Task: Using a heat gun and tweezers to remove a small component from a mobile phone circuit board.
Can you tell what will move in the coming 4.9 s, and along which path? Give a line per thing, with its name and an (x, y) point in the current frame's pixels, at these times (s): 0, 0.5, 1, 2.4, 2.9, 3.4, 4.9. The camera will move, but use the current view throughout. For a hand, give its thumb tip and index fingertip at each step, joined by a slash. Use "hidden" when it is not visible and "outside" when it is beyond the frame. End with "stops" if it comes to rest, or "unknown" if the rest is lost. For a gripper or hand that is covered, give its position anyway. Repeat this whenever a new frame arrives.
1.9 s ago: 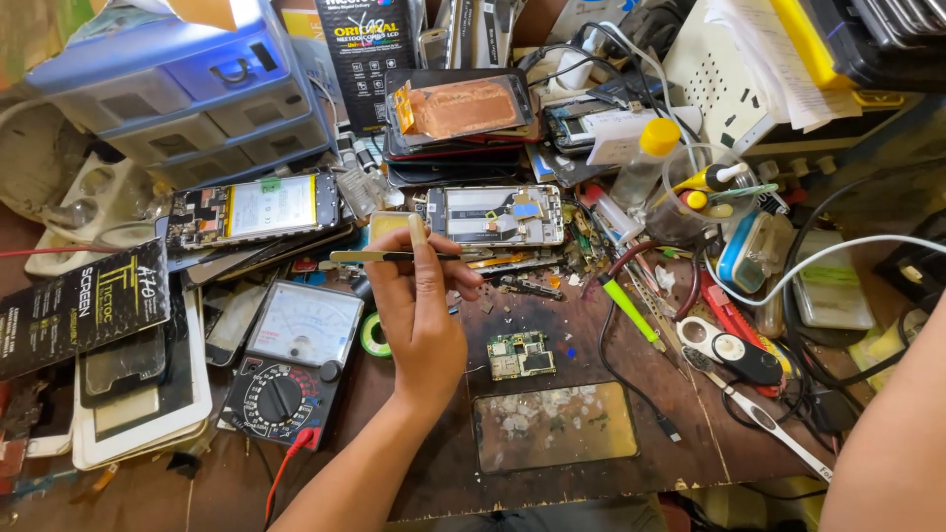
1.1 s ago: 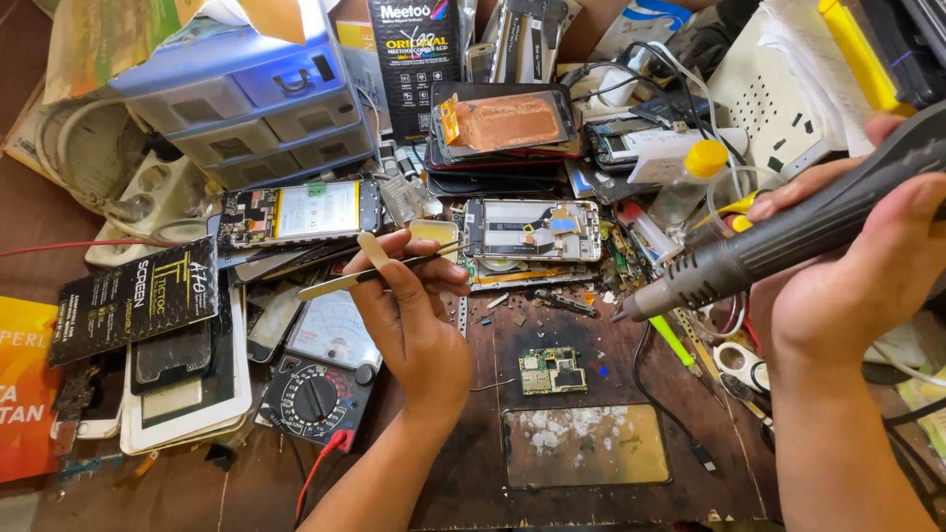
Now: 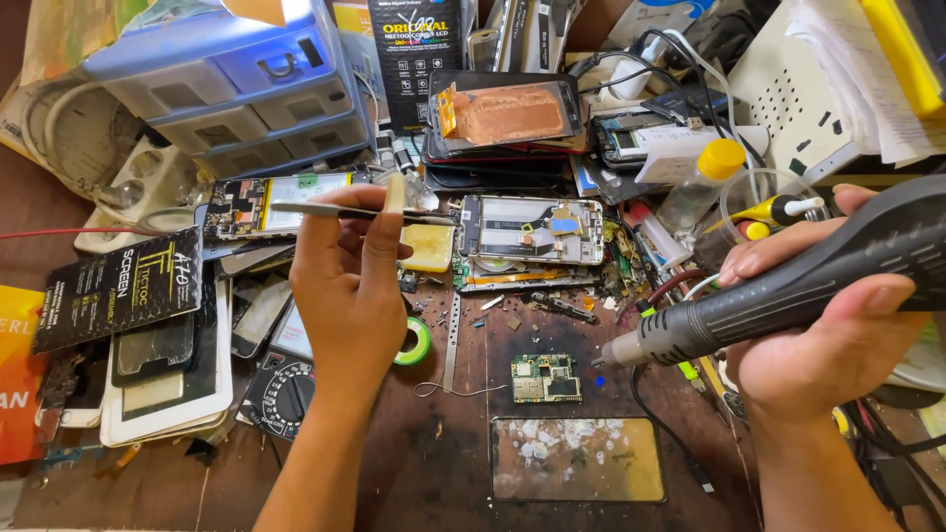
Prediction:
black heat gun: (798, 291) (775, 297) (776, 297) (774, 295) (782, 296) (786, 294) (771, 304)
metal tweezers: (362, 213) (386, 229) (395, 233) (385, 234) (409, 260) (499, 335) (524, 345)
left hand: (393, 208)/(385, 204) (406, 227)/(393, 232) (411, 232)/(394, 241) (405, 233)/(392, 238) (443, 268)/(436, 261) (518, 348)/(512, 342) (543, 358)/(536, 352)
right hand: (895, 282)/(839, 204) (873, 293)/(828, 213) (867, 286)/(825, 209) (843, 279)/(811, 210) (847, 288)/(814, 224) (829, 298)/(798, 243) (811, 312)/(776, 254)

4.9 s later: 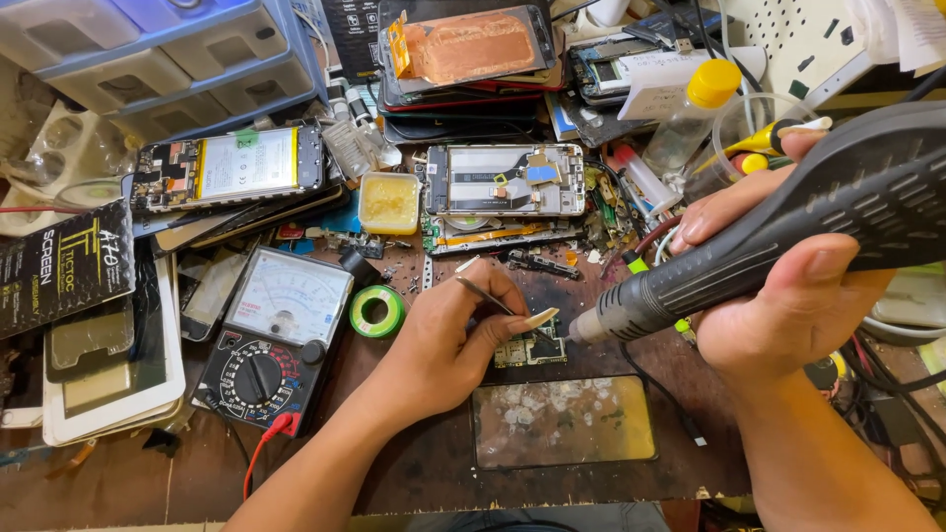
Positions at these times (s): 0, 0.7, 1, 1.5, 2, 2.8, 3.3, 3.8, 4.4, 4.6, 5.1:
right hand: (828, 240)/(781, 179) (793, 250)/(749, 189) (791, 249)/(748, 188) (788, 250)/(744, 193) (805, 252)/(754, 194) (806, 250)/(741, 205) (806, 253)/(742, 208) (813, 256)/(750, 196) (807, 257)/(751, 197) (809, 257)/(745, 202) (805, 255)/(747, 205)

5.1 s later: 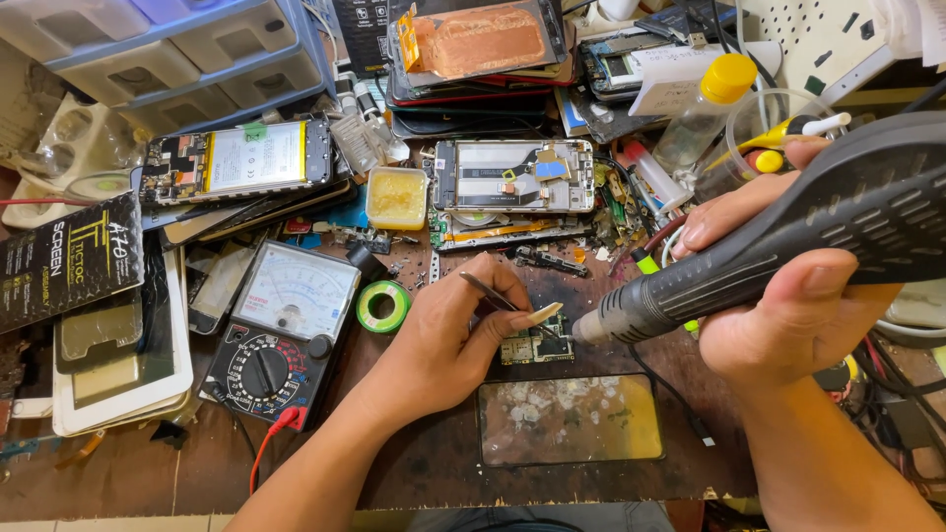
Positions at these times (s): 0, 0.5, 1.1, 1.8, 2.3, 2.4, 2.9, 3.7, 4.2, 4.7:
metal tweezers: (507, 303) (507, 303) (507, 303) (509, 303) (508, 302) (508, 302) (484, 280) (462, 260) stops
left hand: (523, 312)/(515, 309) (523, 311)/(515, 308) (523, 312)/(515, 310) (524, 311)/(517, 308) (524, 310)/(520, 306) (524, 311)/(520, 306) (508, 285)/(495, 281) (478, 260)/(465, 257) stops
right hand: (826, 253)/(764, 202) (831, 253)/(760, 206) (831, 255)/(772, 195) (828, 253)/(763, 201) (821, 251)/(760, 197) (818, 251)/(755, 204) (813, 250)/(736, 219) (813, 253)/(783, 183) (815, 252)/(765, 194) (808, 254)/(754, 197)

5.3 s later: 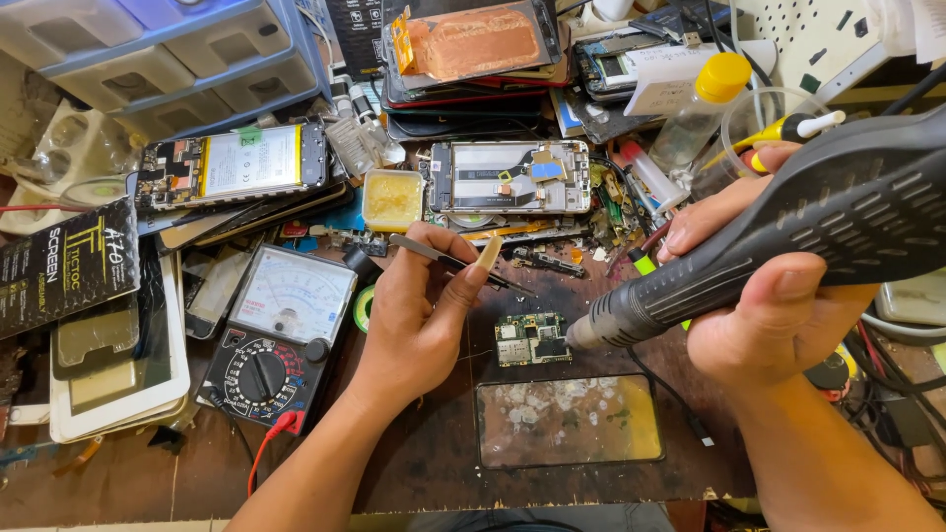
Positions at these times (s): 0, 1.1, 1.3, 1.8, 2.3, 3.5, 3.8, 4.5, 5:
right hand: (794, 260)/(745, 193) (788, 259)/(758, 182) (788, 263)/(771, 177) (790, 267)/(770, 175) (789, 270)/(772, 176) (795, 265)/(749, 200) (792, 265)/(747, 193) (786, 269)/(760, 187) (787, 267)/(755, 193)

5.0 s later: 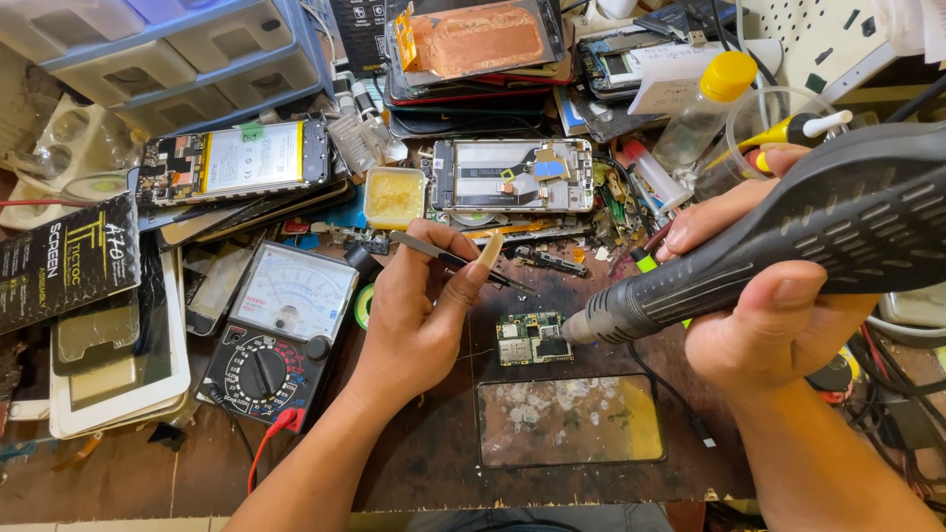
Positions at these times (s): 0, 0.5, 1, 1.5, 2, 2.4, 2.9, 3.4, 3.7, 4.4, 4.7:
right hand: (795, 266)/(762, 191) (799, 258)/(761, 192) (796, 258)/(737, 214) (793, 261)/(760, 181) (786, 258)/(748, 194) (790, 269)/(774, 169) (787, 273)/(782, 183) (783, 272)/(787, 182) (784, 274)/(778, 171) (782, 271)/(753, 196) (791, 269)/(777, 175)

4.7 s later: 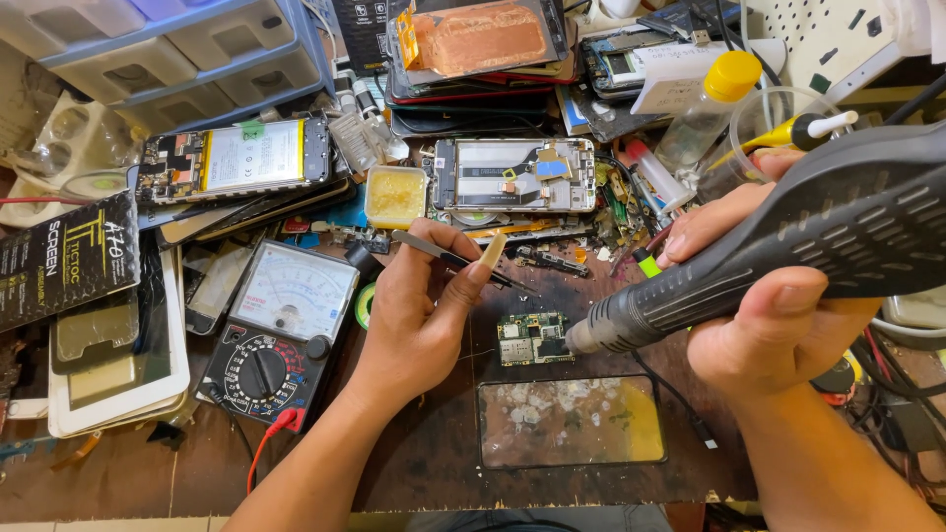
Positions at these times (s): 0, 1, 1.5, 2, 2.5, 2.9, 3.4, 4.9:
right hand: (797, 271)/(782, 176) (796, 271)/(769, 177) (795, 278)/(775, 175) (795, 278)/(782, 181) (794, 276)/(785, 175) (801, 275)/(774, 189) (790, 274)/(780, 191) (800, 271)/(754, 198)

